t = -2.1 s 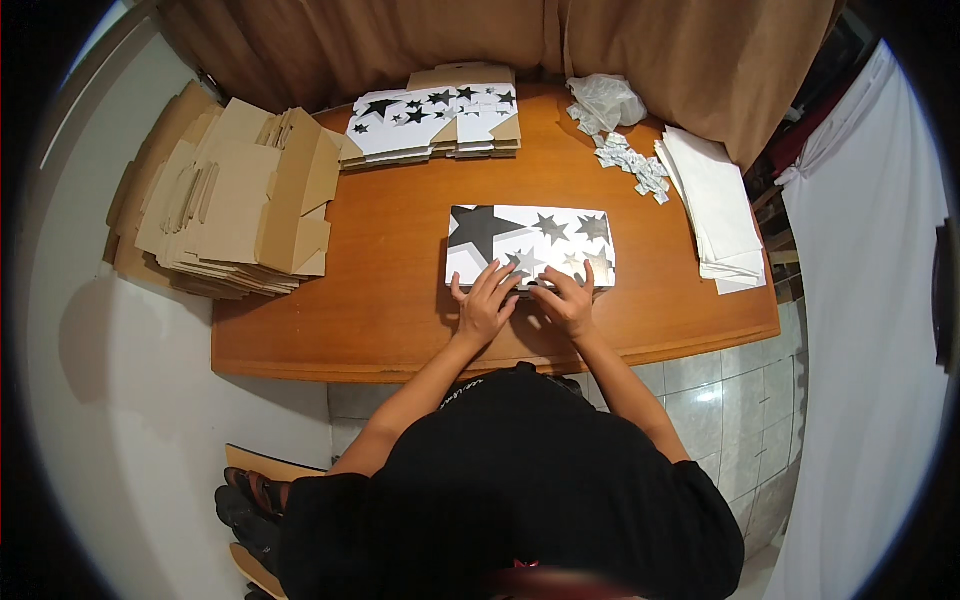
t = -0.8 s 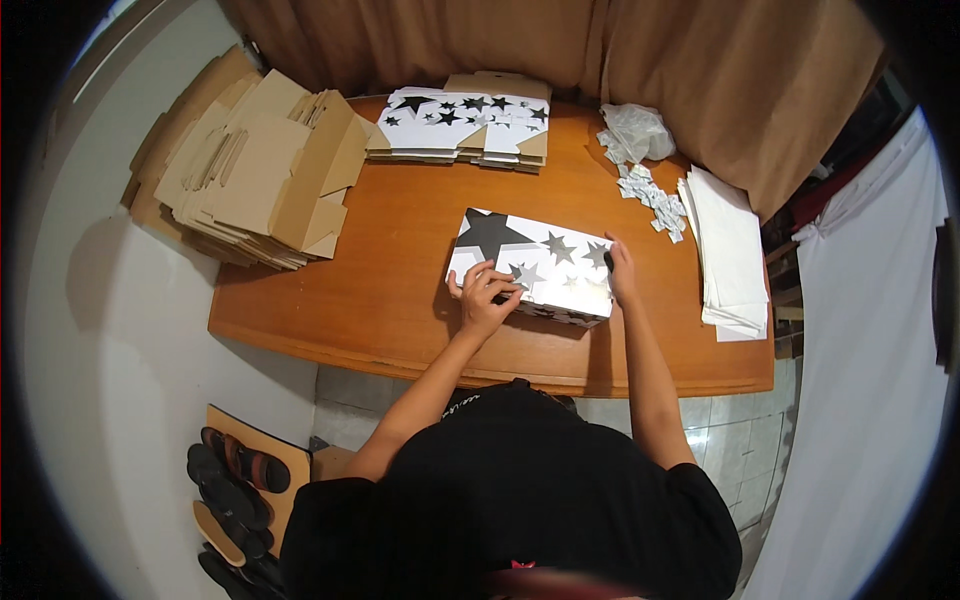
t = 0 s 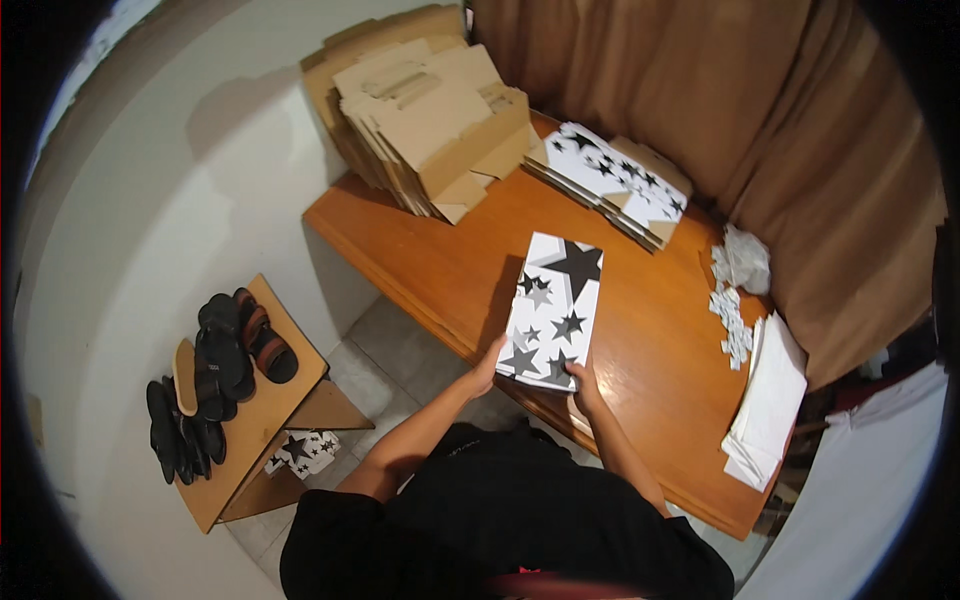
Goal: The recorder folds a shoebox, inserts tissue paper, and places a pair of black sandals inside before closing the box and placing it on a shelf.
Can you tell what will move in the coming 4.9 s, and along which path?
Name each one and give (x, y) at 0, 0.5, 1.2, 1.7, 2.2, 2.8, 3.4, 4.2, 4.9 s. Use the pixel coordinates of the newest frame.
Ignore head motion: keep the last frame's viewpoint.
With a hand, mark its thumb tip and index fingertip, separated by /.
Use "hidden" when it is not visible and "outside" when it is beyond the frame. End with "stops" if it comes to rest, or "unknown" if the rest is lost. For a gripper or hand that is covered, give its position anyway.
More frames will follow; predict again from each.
white shoebox with black stars: (549, 312) (338, 302) hidden hidden hidden hidden hidden hidden hidden
left hand: (505, 337)/(521, 340) (328, 394)/(328, 350) unknown
right hand: (566, 366)/(574, 337) (380, 426)/(404, 324) unknown

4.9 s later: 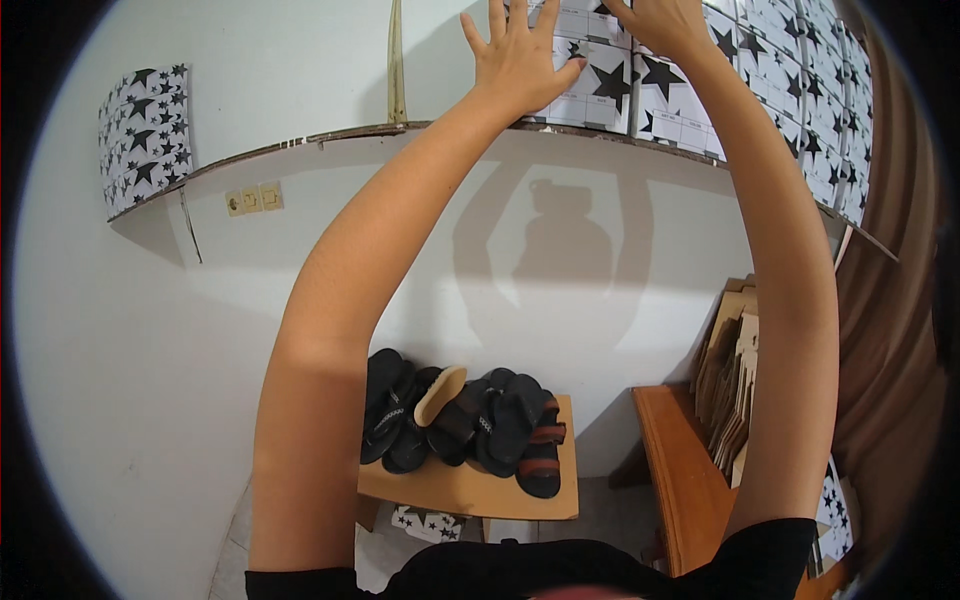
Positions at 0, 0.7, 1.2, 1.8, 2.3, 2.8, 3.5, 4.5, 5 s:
white shoebox with black stars: (834, 514) (834, 514) (834, 514) (834, 514) (834, 514) (827, 511) (837, 509) (825, 574) (808, 581)
left hand: (580, 57)/outside (689, 200)/(681, 105) (843, 415)/(841, 353) (789, 584)/(791, 550) (786, 566)/(786, 539) (796, 527)/(811, 514) (839, 512)/(836, 508) (857, 538)/(857, 535) (782, 556)/(792, 525)
right hand: outside (733, 264)/(739, 232) (798, 535)/(809, 519) (780, 596)/(781, 594) (810, 565)/(808, 566) (811, 557)/(809, 560) (811, 565)/(806, 570) outside unknown

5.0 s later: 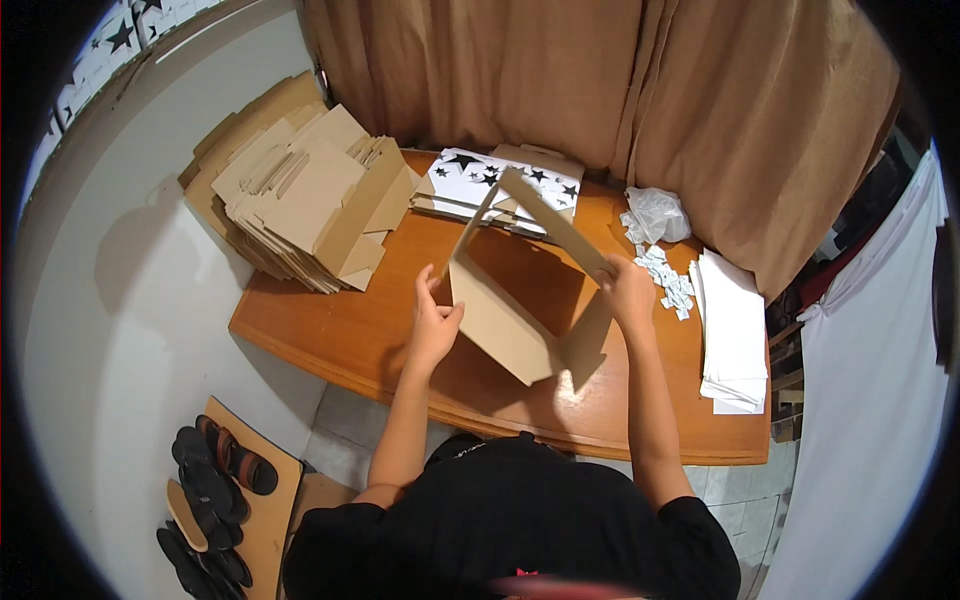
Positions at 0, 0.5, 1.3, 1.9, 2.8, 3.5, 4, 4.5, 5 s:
white shoebox with black stars: (533, 282) (520, 327) (527, 326) (534, 327) (525, 331) (516, 328) (515, 328) (514, 326) (518, 317)
left hand: (459, 301)/(431, 268) (428, 324)/(421, 314) (476, 340)/(439, 304) (473, 352)/(456, 287) (488, 378)/(481, 298) (488, 379)/(486, 311) (487, 380)/(492, 316) (459, 324)/(439, 288) (481, 325)/(473, 294)
right hand: (603, 274)/(604, 263) (578, 284)/(574, 265) (582, 361)/(613, 337) (611, 348)/(628, 313) (646, 355)/(633, 357) (561, 337)/(594, 312) (566, 332)/(590, 321) (556, 335)/(592, 313) (548, 330)/(579, 291)

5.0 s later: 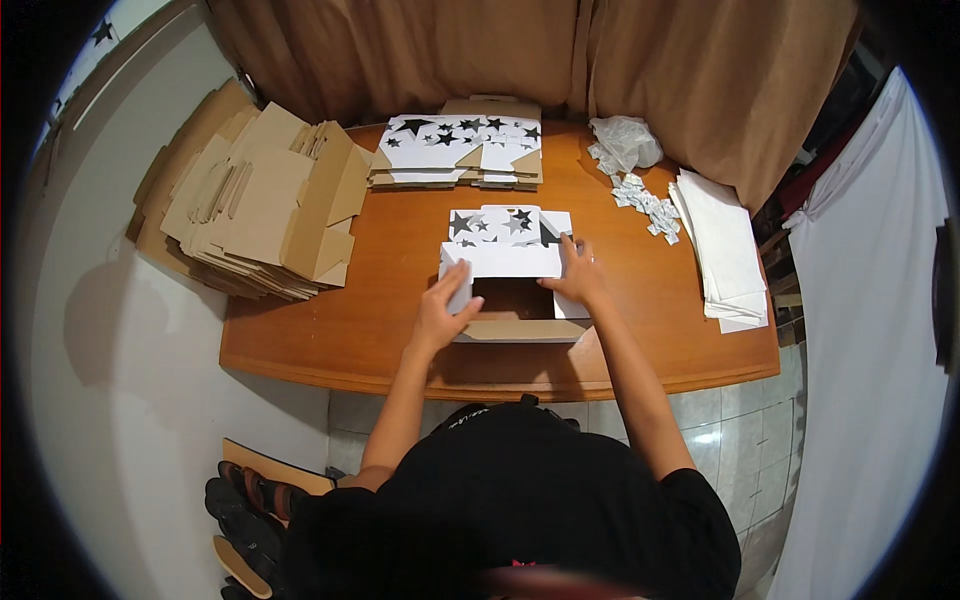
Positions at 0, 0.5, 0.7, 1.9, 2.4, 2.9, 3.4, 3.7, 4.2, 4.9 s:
white shoebox with black stars: (513, 280) (512, 284) (512, 284) (513, 279) (514, 279) (515, 279) (479, 237) (473, 243) (510, 255) (505, 254)
left hand: (475, 296)/(458, 265) (489, 322)/(485, 304) (490, 324)/(484, 307) (472, 277)/(439, 259) (473, 284)/(440, 264) (458, 292)/(447, 295) (486, 278)/(434, 243) (526, 315)/(533, 299) (505, 321)/(490, 293) (441, 290)/(437, 285)
right hand: (542, 284)/(565, 236) (541, 285)/(563, 242) (541, 285)/(564, 243) (556, 282)/(585, 246) (553, 290)/(589, 247) (561, 276)/(598, 252) (557, 267)/(573, 248) (577, 262)/(571, 261) (575, 278)/(573, 274) (576, 221)/(590, 220)

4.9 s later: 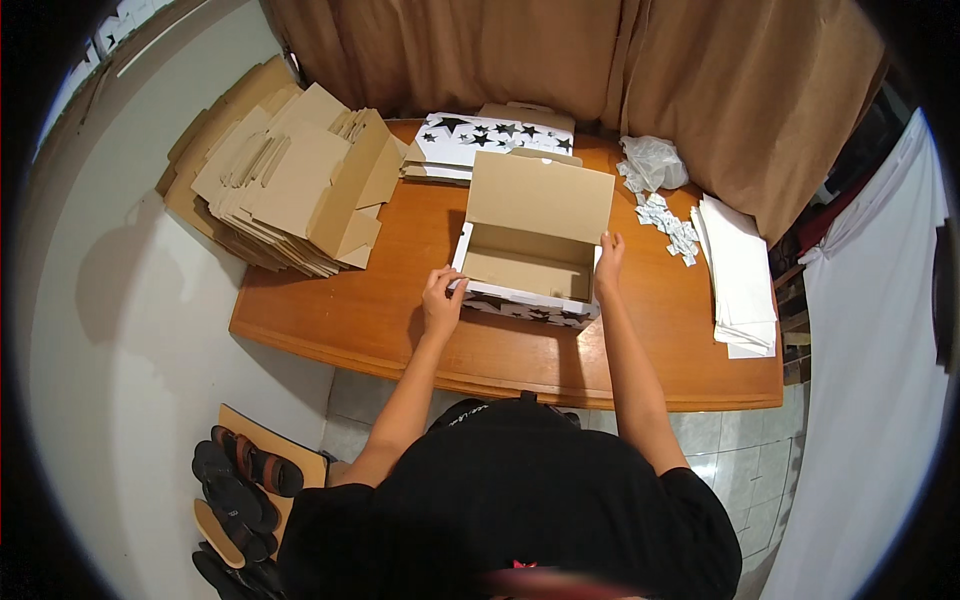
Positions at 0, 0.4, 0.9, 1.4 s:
white shoebox with black stars: (533, 255) (532, 256) (572, 254) (609, 247)
left hand: (465, 280)/(462, 274) (474, 285)/(468, 279) (517, 285)/(511, 279) (561, 275)/(554, 259)
right hand: (604, 233)/(618, 235) (609, 245)/(616, 241) (640, 289)/(636, 286) (717, 317)/(731, 311)

